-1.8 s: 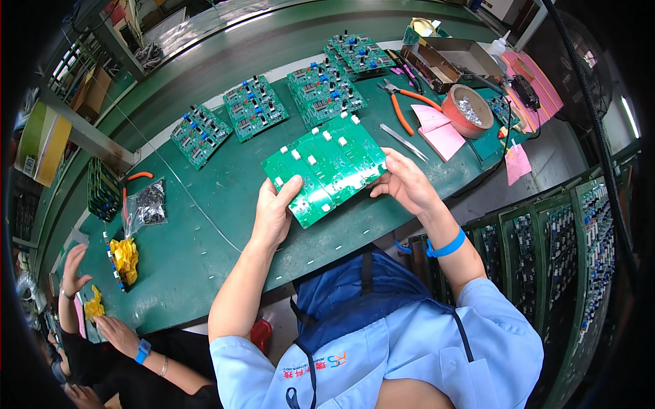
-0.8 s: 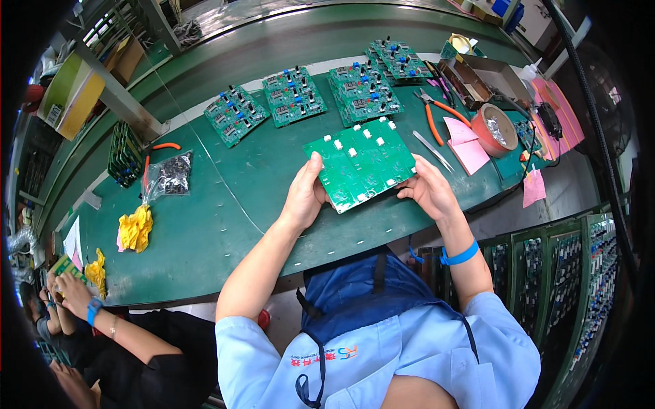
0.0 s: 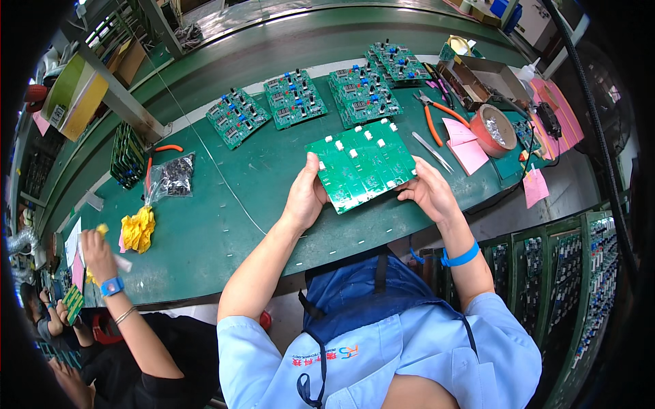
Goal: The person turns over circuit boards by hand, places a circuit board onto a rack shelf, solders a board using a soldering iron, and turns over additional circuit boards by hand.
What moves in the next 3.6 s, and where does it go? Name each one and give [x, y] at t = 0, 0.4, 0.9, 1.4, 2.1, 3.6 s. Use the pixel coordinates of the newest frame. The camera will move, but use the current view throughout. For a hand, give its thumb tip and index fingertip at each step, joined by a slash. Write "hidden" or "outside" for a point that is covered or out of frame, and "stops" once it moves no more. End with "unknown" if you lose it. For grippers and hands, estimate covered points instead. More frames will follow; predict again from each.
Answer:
green circuit board: [361, 165] [363, 165] [365, 167] [364, 166] [365, 166] [380, 166]

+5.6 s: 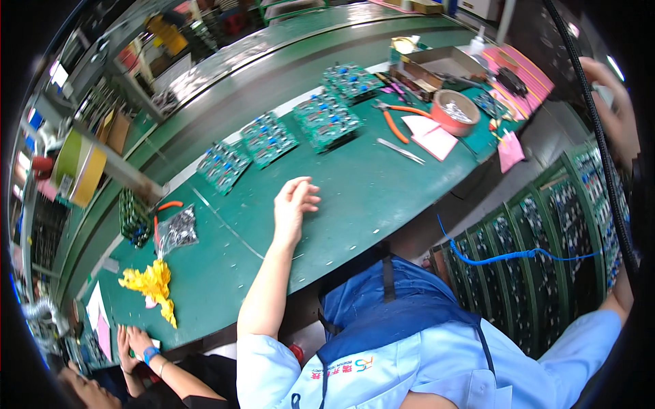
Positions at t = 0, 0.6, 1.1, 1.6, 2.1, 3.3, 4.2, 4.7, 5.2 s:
green circuit board: [326, 119] [303, 126] [299, 116] [308, 205] [293, 179] [292, 174] stops
left hand: [306, 181]/[309, 179] [289, 189]/[299, 190] [289, 190]/[297, 189] [261, 183]/[293, 183] [272, 187]/[278, 178] [247, 189]/[269, 173] [273, 202]/[275, 174] stops
right hand: [590, 88]/[578, 63] [316, 151]/[309, 131] [320, 148]/[305, 133] [361, 226]/[339, 225] [357, 183]/[333, 172] [331, 160]/[319, 159] [337, 155]/[325, 146] stops

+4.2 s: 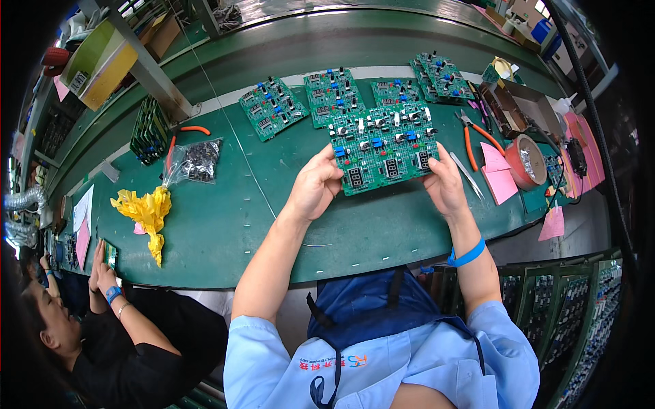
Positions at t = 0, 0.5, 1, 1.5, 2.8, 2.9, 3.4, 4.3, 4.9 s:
left hand: [341, 172]/[356, 140] [343, 174]/[356, 147] [340, 174]/[356, 145] [342, 168]/[353, 143] [358, 174]/[349, 140] [359, 174]/[349, 140] [355, 175]/[347, 140] [354, 165]/[345, 143] [355, 166]/[346, 143]

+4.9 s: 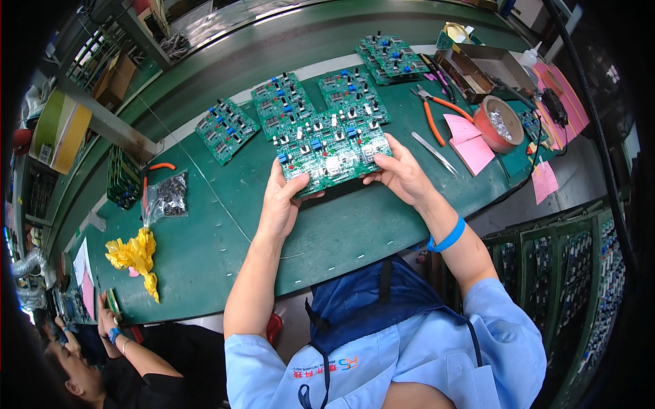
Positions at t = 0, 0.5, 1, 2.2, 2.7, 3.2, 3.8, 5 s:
left hand: [307, 172]/[298, 150] [305, 173]/[299, 149] [305, 171]/[300, 151] [298, 173]/[296, 150] [298, 174]/[294, 149] [296, 174]/[293, 149] [297, 175]/[290, 147] [279, 160]/[294, 149]

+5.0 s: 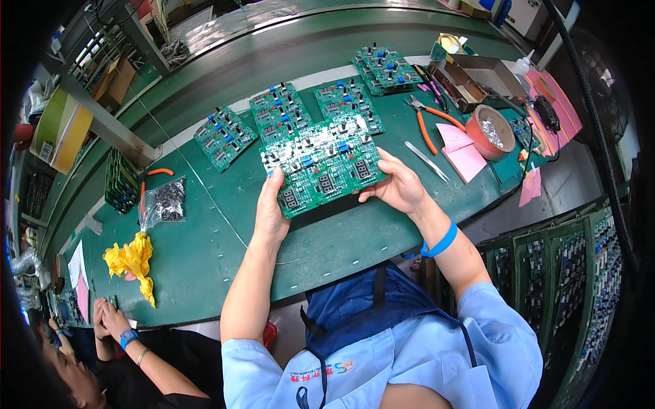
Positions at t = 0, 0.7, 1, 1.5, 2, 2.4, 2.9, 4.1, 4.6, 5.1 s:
green circuit board: [322, 164] [320, 166] [319, 166] [327, 174] [337, 183] [338, 184] stops
left hand: [277, 168]/[291, 157] [291, 176]/[296, 159] [289, 177]/[293, 160] [296, 186]/[299, 167] [307, 191]/[312, 178] [306, 192]/[312, 179] [311, 192]/[317, 180] stops
right hand: [382, 161]/[357, 147] [379, 169]/[355, 148] [378, 169]/[354, 149] [386, 151]/[363, 141] [391, 144]/[372, 141] [390, 143]/[376, 144] [390, 145]/[385, 147] [401, 151]/[395, 155] [396, 144]/[390, 149] [390, 152]/[392, 158]

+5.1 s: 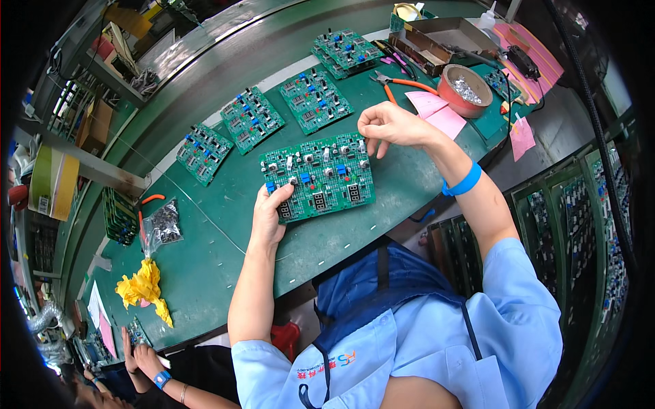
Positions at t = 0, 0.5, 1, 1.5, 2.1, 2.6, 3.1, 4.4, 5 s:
green circuit board: [317, 177] [315, 177] [317, 176] [314, 175] [339, 159] [344, 178] [337, 175] [324, 157] [299, 187]
left hand: [291, 185]/[295, 175] [289, 185]/[294, 174] [289, 185]/[294, 173] [290, 183]/[295, 171] [262, 172]/[285, 164] [296, 180]/[303, 162] [290, 177]/[297, 163] [284, 178]/[273, 160] [269, 168]/[277, 162]
right hand: [359, 131]/[364, 137] [374, 125]/[377, 128] [356, 128]/[359, 136] [379, 133]/[374, 119] [379, 168]/[363, 153] [371, 147]/[357, 147] [371, 131]/[356, 140] [369, 151]/[356, 141] [323, 233]/[311, 220]

